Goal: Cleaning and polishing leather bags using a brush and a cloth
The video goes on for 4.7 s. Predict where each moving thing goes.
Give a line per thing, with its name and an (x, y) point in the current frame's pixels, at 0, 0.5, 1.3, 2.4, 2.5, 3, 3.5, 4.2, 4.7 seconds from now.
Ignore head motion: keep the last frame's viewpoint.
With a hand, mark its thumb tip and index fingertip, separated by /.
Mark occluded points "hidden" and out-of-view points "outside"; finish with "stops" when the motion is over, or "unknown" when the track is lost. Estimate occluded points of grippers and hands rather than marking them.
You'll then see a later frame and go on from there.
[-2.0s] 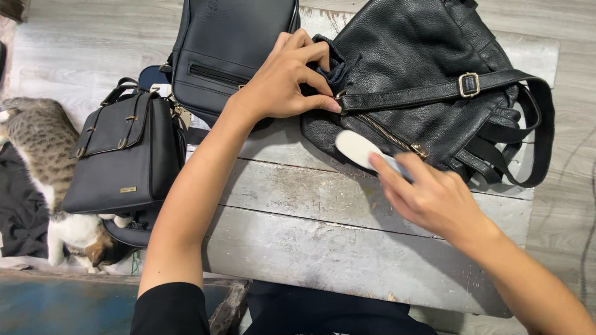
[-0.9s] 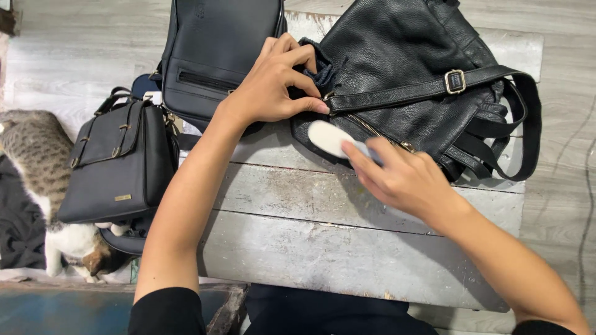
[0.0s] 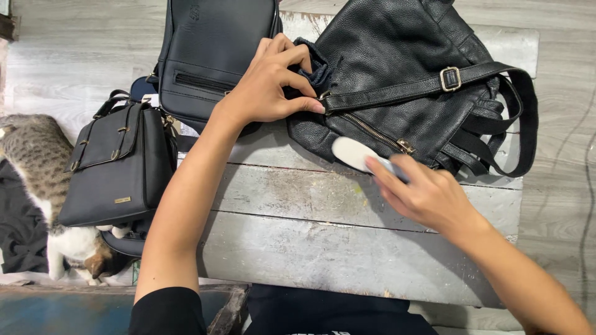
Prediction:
white brush with black bristles: (386, 167) (400, 179) (435, 196) (340, 163) (323, 148) (408, 190) (356, 155) (394, 171) (416, 190)
right hand: (384, 181)/(369, 161) (396, 191)/(382, 171) (432, 206)/(419, 189) (341, 171)/(324, 153) (323, 157)/(309, 137) (406, 205)/(391, 184) (359, 168)/(344, 146) (395, 185)/(379, 165) (414, 206)/(401, 186)

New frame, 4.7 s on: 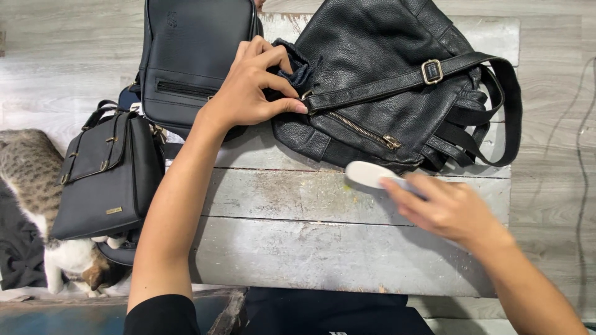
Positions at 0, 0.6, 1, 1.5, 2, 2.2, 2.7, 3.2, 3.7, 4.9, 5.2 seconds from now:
white brush with black bristles: (401, 184) (444, 184) (448, 175) (400, 173) (379, 173) (394, 178) (333, 156) (316, 141) (316, 150) (316, 145) (298, 146)
left hand: (306, 112)/(300, 102) (307, 111)/(300, 102) (307, 112)/(300, 101) (307, 111)/(300, 102) (306, 111)/(298, 102) (307, 111)/(299, 102) (306, 111)/(299, 102) (306, 112)/(299, 102) (305, 112)/(298, 102) (302, 104)/(300, 100) (301, 101)/(298, 100)
right hand: (401, 201)/(387, 181) (440, 199)/(427, 183) (440, 195)/(429, 175) (396, 191)/(384, 172) (380, 184)/(365, 167) (390, 189)/(377, 171) (333, 172)/(320, 149) (316, 155)/(299, 135) (317, 164)/(299, 142) (321, 153)/(304, 133) (301, 155)/(284, 129)

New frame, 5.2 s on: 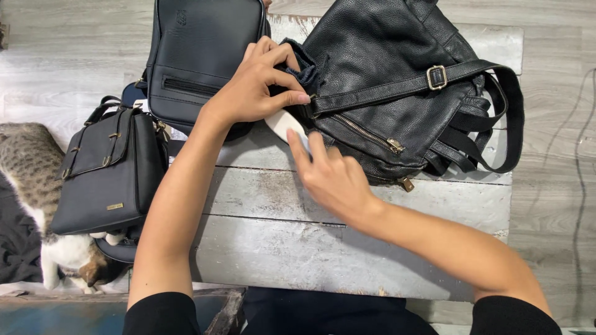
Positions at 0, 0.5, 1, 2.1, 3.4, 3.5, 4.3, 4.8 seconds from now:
white brush with black bristles: (305, 146) (313, 154) (343, 160) (332, 150) (383, 176) (369, 169) (395, 185) (387, 185)
left hand: (310, 102)/(306, 101) (312, 104)/(308, 100) (313, 112)/(307, 102) (313, 111)/(308, 103) (315, 122)/(308, 101) stops
right hand: (308, 155)/(292, 129) (310, 164)/(299, 133) (334, 174)/(326, 147) (331, 162)/(318, 141) (378, 188)/(365, 169) (363, 183)/(350, 163) (387, 196)/(376, 176) (381, 197)/(370, 176)

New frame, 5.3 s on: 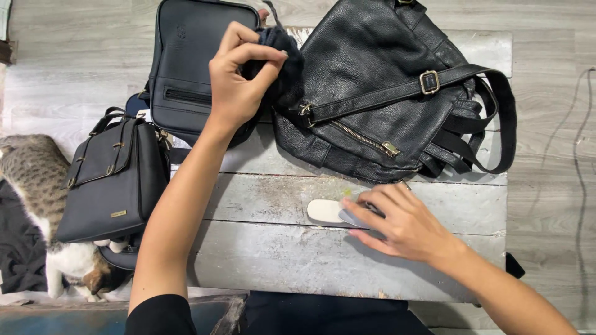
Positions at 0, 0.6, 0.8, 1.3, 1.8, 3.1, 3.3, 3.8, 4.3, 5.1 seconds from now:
white brush with black bristles: (356, 215) (367, 246) (367, 246) (367, 246) (367, 246) (367, 246) (367, 246) (367, 246) (369, 250) (516, 60)
dark navy cloth: (277, 63) (369, 138) (401, 107) (280, 151) (309, 156) (391, 195) (382, 195) (314, 204) (329, 208) (282, 206)
left hand: (283, 58)/(285, 55) (346, 148)/(367, 119) (296, 87)/(301, 71) (287, 108)/(298, 110) (297, 113)/(296, 110) (298, 111)/(298, 109) (298, 111)/(298, 108) (299, 109)/(296, 109) (339, 241)/(353, 198) (276, 235)/(297, 200)
right hand: (350, 233)/(343, 201) (353, 155)/(358, 139) (371, 120)/(381, 107) (272, 150)/(267, 148) (310, 152)/(308, 152) (408, 188)/(389, 190) (380, 206)/(380, 184) (358, 219)/(319, 200) (370, 254)/(378, 243) (460, 70)/(484, 56)

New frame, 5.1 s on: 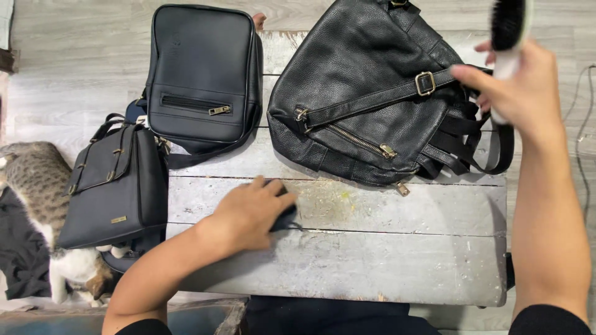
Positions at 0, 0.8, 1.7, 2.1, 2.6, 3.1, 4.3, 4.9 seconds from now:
white brush with black bristles: (508, 61) (462, 41) (449, 150) (429, 172) (439, 167) (450, 154) (452, 156) (499, 120)
dark navy cloth: (279, 210) (258, 214) (258, 214) (258, 214) (267, 212) (194, 138) (200, 98) (200, 98)
black leather backpack: (375, 93) (374, 94) (351, 118) (360, 115) (359, 113) (359, 112) (349, 128) (350, 138)
left hand: (273, 240)/(294, 204) (324, 83)/(279, 84) (327, 50)/(320, 24) (352, 49)/(351, 17) (288, 240)/(264, 183) (207, 157)/(201, 128) (283, 169)/(268, 179) (360, 191)/(361, 170)
right hand: (453, 71)/(477, 56) (423, 70)/(454, 56) (409, 159)/(437, 161) (399, 179)/(418, 180) (408, 169)/(426, 174) (417, 155)/(438, 159) (419, 155)/(436, 160) (441, 137)/(463, 109)

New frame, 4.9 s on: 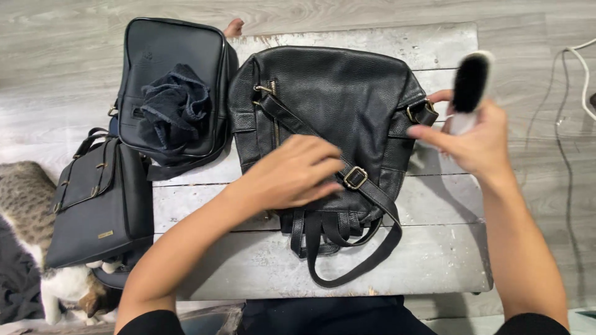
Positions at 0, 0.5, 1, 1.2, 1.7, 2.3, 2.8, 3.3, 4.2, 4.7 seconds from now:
white brush with black bristles: (465, 110) (459, 113) (465, 117) (463, 118) (457, 89) (464, 100) (444, 155) (464, 142) (430, 115) (424, 121)
left hand: (337, 188)/(337, 167) (351, 207)/(345, 193) (245, 193)/(224, 183) (269, 171)/(237, 175) (359, 174)/(361, 143) (373, 226)/(392, 204) (398, 128)/(421, 101) (434, 84)/(435, 71) (402, 84)/(395, 68) (391, 74)/(390, 69)
right hand: (413, 129)/(432, 101) (412, 120)/(434, 101) (419, 112)/(437, 103) (420, 112)/(438, 103) (406, 94)/(426, 82) (423, 108)/(455, 87) (441, 163)/(453, 130) (460, 150)/(471, 119) (424, 124)/(426, 97) (416, 131)/(422, 104)

